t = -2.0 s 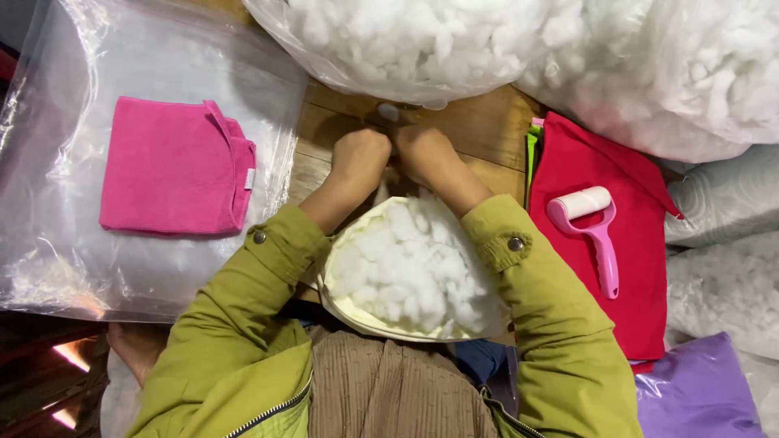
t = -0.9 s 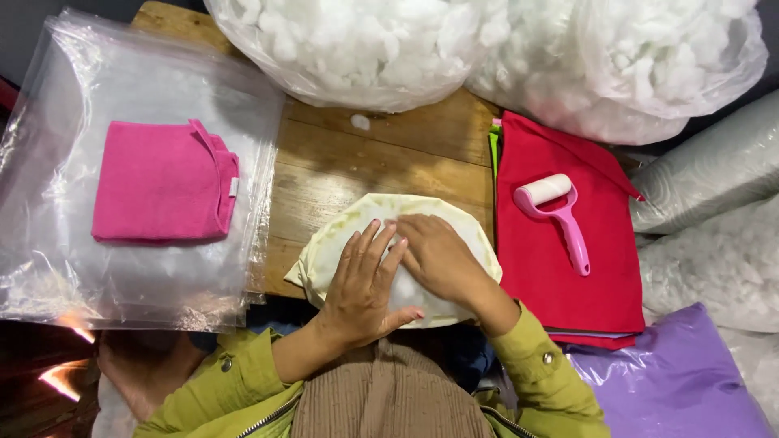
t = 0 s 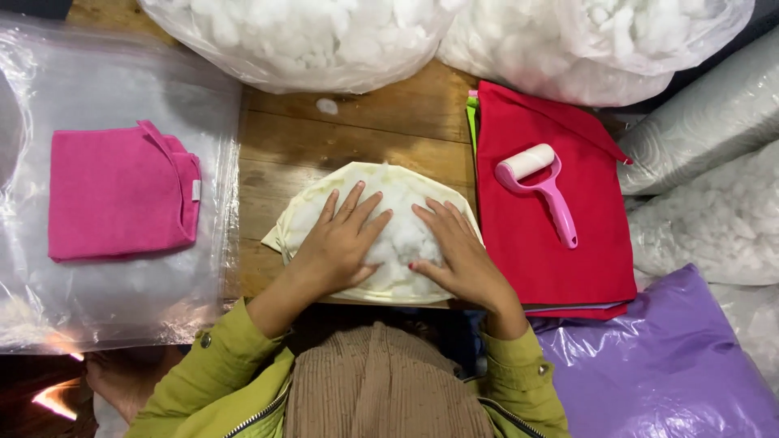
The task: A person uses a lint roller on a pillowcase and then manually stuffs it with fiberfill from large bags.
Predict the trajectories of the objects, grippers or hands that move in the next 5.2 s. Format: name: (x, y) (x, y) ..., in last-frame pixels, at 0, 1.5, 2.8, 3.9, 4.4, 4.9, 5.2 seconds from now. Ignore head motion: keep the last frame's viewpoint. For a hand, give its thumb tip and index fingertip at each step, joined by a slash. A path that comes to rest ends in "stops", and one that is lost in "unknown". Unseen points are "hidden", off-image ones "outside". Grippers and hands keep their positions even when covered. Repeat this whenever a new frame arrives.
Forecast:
cream pillowcase: (380, 234) (377, 233) (353, 221) (387, 229) (377, 230) (380, 231) (373, 229)
handful of white fiberfill: hidden hidden outside (461, 209) hidden hidden hidden
left hand: (377, 268)/(390, 212) (394, 244)/(392, 199) unknown
right hand: (410, 273)/(411, 210) (403, 237)/(404, 197) outside (466, 229)/(465, 190) (397, 230)/(404, 189) (394, 238)/(398, 198) (384, 213)/(386, 174)

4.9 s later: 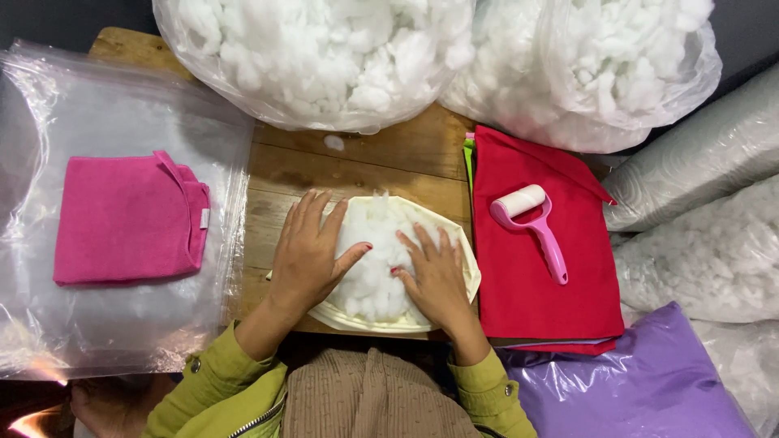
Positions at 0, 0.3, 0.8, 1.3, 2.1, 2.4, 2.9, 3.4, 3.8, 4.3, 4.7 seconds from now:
cream pillowcase: (383, 263) (377, 261) (378, 258) (380, 263) (384, 261) (379, 259) (379, 262) (381, 257) (381, 252) (380, 260) (403, 249)
left hand: (374, 250)/(348, 202) (383, 255)/(350, 207) (399, 306)/(378, 229) (378, 311)/(400, 224) (414, 303)/(408, 227) (398, 293)/(398, 225) (398, 315)/(404, 236) (394, 315)/(402, 224) (412, 308)/(409, 228) (296, 249)/(288, 253) (305, 225)/(298, 229)
right hand: (396, 269)/(401, 230) (388, 246)/(391, 209) (391, 261)/(397, 224) (411, 306)/(408, 234) (417, 276)/(414, 234) (408, 251)/(413, 218) (400, 267)/(406, 232) (404, 280)/(408, 233) (420, 267)/(420, 232) (474, 267)/(473, 271) (521, 253)/(520, 254)

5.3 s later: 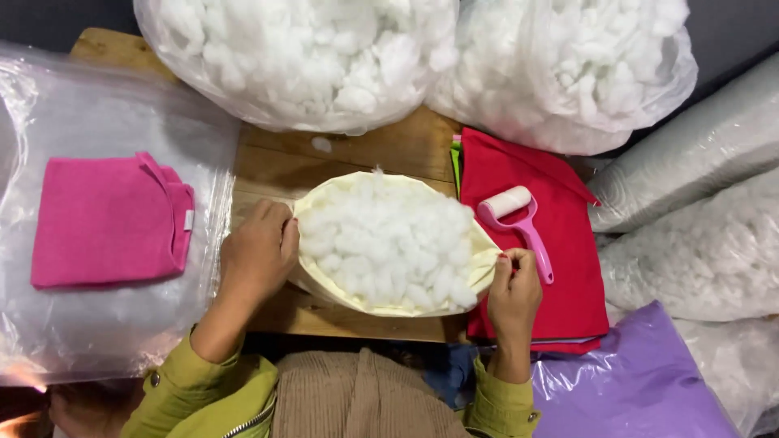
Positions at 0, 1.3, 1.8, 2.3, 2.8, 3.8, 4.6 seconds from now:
cream pillowcase: (389, 245) (372, 243) (369, 241) (373, 239) (376, 249) (365, 240) (375, 246)
left hand: (295, 217)/(286, 224) (377, 292)/(380, 211) (382, 269)/(378, 212) (312, 190)/(310, 193) (322, 198)/(324, 205) (377, 264)/(369, 220) (393, 278)/(404, 250)
right hand: (501, 251)/(501, 252) (381, 274)/(394, 210) (392, 268)/(402, 207) (443, 204)/(444, 201) (464, 212)/(464, 208) (379, 256)/(372, 214) (495, 248)/(498, 250)

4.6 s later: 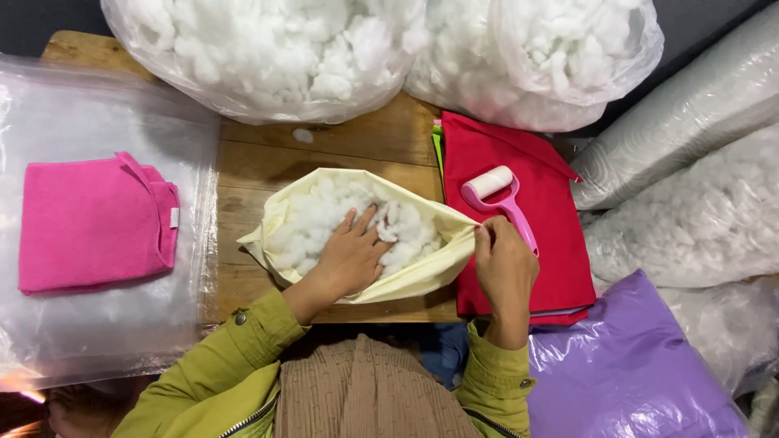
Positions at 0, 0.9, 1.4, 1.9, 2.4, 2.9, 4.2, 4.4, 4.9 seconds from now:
cream pillowcase: (363, 236) (347, 238) (358, 238) (354, 245) (360, 232) (353, 242) (365, 220) (366, 221) (355, 231)
left hand: (382, 267)/(392, 239) (301, 221)/(295, 204) (261, 209)/(251, 214) (379, 257)/(374, 215) (394, 253)/(398, 234) (348, 232)/(336, 204) (330, 266)/(324, 241) (339, 277)/(340, 265) (309, 236)/(302, 229)
right hand: (479, 231)/(483, 233) (350, 241)/(356, 201) (333, 255)/(333, 234) (468, 230)/(470, 215) (481, 240)/(486, 246) (385, 223)/(398, 194) (444, 264)/(445, 241) (429, 270)/(428, 264) (429, 261)/(429, 253)

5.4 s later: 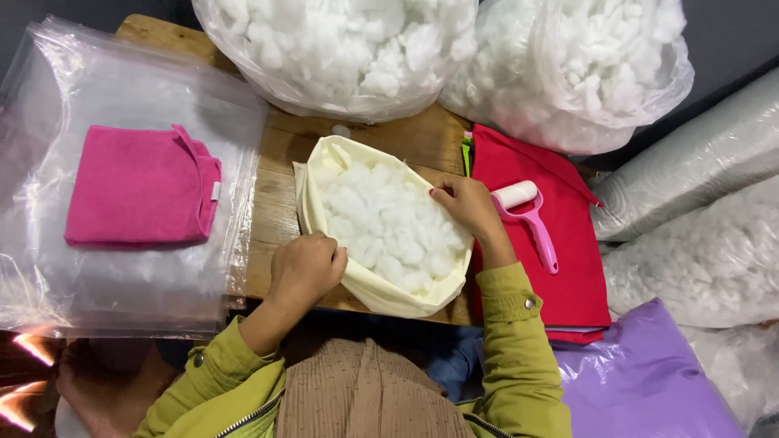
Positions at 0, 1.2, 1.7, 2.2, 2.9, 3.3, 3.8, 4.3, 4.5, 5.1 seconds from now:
cream pillowcase: (383, 226) (407, 229) (395, 216) (416, 239) (405, 227) (396, 224) (390, 203) (380, 209) stops
left hand: (346, 252)/(325, 263) (348, 147)/(344, 155) (377, 274)/(375, 246) (377, 267)/(380, 251) (310, 178)/(337, 165) (304, 208)/(322, 193) (298, 170)/(310, 165) (381, 215)/(377, 185) (389, 219)/(390, 194) (392, 152)/(386, 110)
right hand: (435, 191)/(437, 191) (468, 154)/(472, 153) (469, 263)/(458, 248) (519, 234)/(516, 222) (517, 253)/(505, 232) (496, 224)/(488, 210) (494, 194)/(486, 182) (405, 205)/(416, 175) (413, 208)/(419, 183) (410, 161)/(423, 123)

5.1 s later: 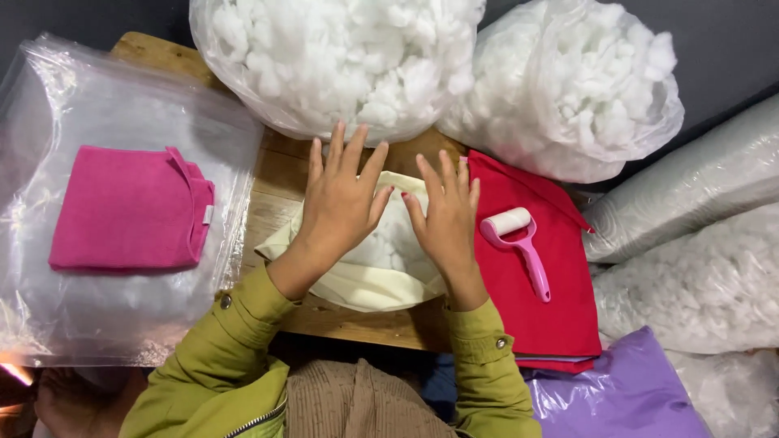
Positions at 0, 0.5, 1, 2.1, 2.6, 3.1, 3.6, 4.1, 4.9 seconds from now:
handful of white fiberfill: hidden hidden hidden hidden hidden (328, 61) (416, 153) (396, 221) hidden
left hand: (389, 186)/(383, 146) (388, 88)/(391, 94) (376, 220)/(371, 211) (386, 256)/(384, 221) (347, 177)/(336, 119) (285, 61)/(300, 59) (387, 181)/(387, 170) (375, 235)/(375, 228) (390, 280)/(382, 235)
right hand: (406, 193)/(421, 157) (427, 106)/(417, 84) (429, 236)/(424, 208) (391, 240)/(401, 208) (372, 193)/(384, 149) (337, 81)/(333, 63) (434, 179)/(440, 159) (397, 258)/(389, 238) (395, 258)/(395, 227)

